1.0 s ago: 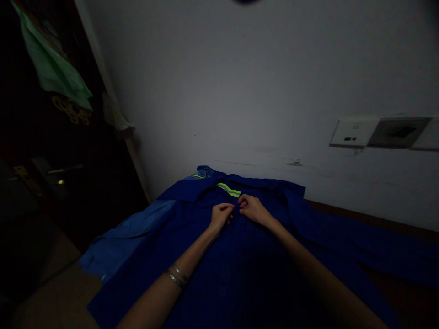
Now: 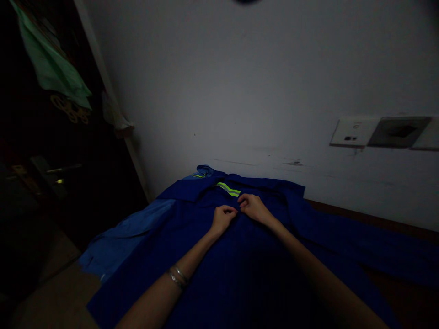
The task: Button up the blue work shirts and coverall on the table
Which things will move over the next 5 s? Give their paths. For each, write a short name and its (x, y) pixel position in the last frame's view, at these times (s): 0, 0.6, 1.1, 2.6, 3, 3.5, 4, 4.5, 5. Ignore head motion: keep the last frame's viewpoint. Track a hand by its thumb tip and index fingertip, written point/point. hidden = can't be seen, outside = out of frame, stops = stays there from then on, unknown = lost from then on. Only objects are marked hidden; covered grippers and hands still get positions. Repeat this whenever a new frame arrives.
dark blue work shirt: (239, 246) (238, 244) (237, 249) (237, 254) stops
left hand: (235, 213)/(237, 212) (231, 208)/(232, 208) (233, 229)/(232, 233) (230, 233)/(232, 234) (232, 241)/(230, 240) (234, 239)/(229, 240) (231, 240)/(227, 240) (233, 241)/(226, 243) (237, 236)/(231, 233)
right hand: (244, 210)/(238, 204) (246, 204)/(239, 198) (240, 203)/(236, 200) (234, 239)/(234, 240) (234, 236)/(234, 238) (234, 233)/(234, 236) (234, 234)/(234, 237) (235, 231)/(234, 234) (234, 230)/(234, 231)

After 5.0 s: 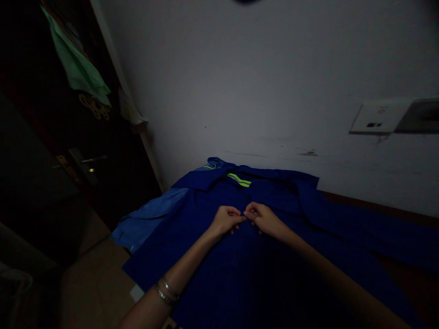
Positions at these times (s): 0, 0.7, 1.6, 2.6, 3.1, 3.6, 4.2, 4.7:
left hand: (247, 219)/(242, 217) (245, 222)/(240, 217) (239, 218)/(239, 215) (245, 217)/(243, 219) (241, 217)/(239, 220) (243, 223)/(242, 222) (242, 220)/(242, 221) (240, 218)/(240, 219)
right hand: (245, 214)/(245, 215) (247, 215)/(247, 218) (244, 216)/(243, 217) (245, 224)/(242, 220) stops

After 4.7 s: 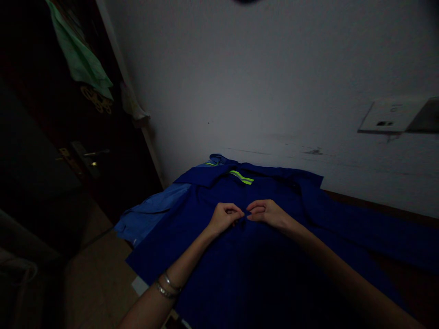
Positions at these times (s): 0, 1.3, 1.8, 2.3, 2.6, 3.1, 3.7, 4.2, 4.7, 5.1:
left hand: (244, 215)/(243, 216) (248, 233)/(242, 234) (244, 228)/(244, 228) (239, 226)/(240, 226) (239, 226)/(240, 226) (239, 228)/(239, 228) (242, 229)/(240, 229) (246, 231)/(238, 231) (242, 229)/(234, 230) (243, 227)/(234, 229)
right hand: (249, 220)/(248, 211) (261, 195)/(262, 190) (259, 203)/(256, 202) (254, 223)/(245, 223) (256, 225)/(250, 228) (245, 227)/(245, 227) (244, 226)/(244, 226) (246, 226)/(244, 226) (245, 224)/(243, 225) (244, 224)/(240, 226)

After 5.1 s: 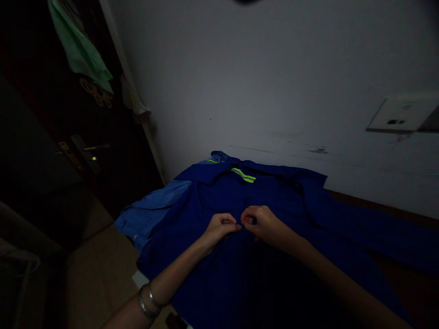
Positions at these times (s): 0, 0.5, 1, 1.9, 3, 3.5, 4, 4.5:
left hand: (245, 226)/(236, 227) (242, 223)/(239, 226) (240, 224)/(240, 223) (243, 224)/(241, 227) (244, 228)/(241, 228) stops

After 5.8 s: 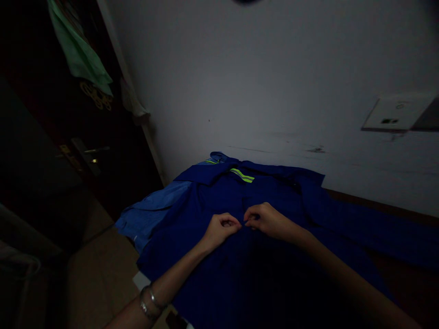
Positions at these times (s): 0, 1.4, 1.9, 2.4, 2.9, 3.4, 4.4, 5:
dark blue work shirt: (250, 234) (249, 235) (250, 235) (252, 236) (253, 239) (250, 243) stops
left hand: (242, 227)/(241, 228) (240, 231)/(241, 233) (230, 212)/(229, 214) (236, 220)/(233, 223) (246, 228)/(242, 226) (239, 225)/(239, 224) (228, 233)/(229, 234) (236, 238)/(234, 237)
right hand: (247, 223)/(245, 225) (248, 226)/(245, 228) (259, 211)/(258, 213) (260, 201)/(258, 201) (261, 200)/(255, 193) (243, 229)/(237, 228) (242, 227)/(241, 222) (238, 228)/(240, 224)

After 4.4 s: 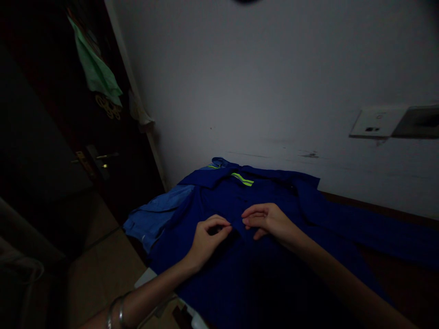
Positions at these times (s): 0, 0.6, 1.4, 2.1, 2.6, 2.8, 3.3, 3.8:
dark blue work shirt: (249, 239) (249, 238) (249, 238) (248, 238) (249, 238) (249, 238) (251, 230) (249, 220)
left hand: (231, 228)/(231, 229) (238, 231)/(236, 232) (236, 227)/(230, 229) (233, 227)/(233, 224) (235, 225)/(235, 227) (234, 222)/(234, 225) (240, 215)/(237, 221) (218, 174)/(219, 175)
right hand: (243, 222)/(242, 218) (240, 223)/(241, 220) (238, 226)/(238, 225) (241, 225)/(235, 226) (240, 224)/(235, 224) (234, 230)/(233, 221) (256, 210)/(249, 204) (291, 177)/(285, 176)

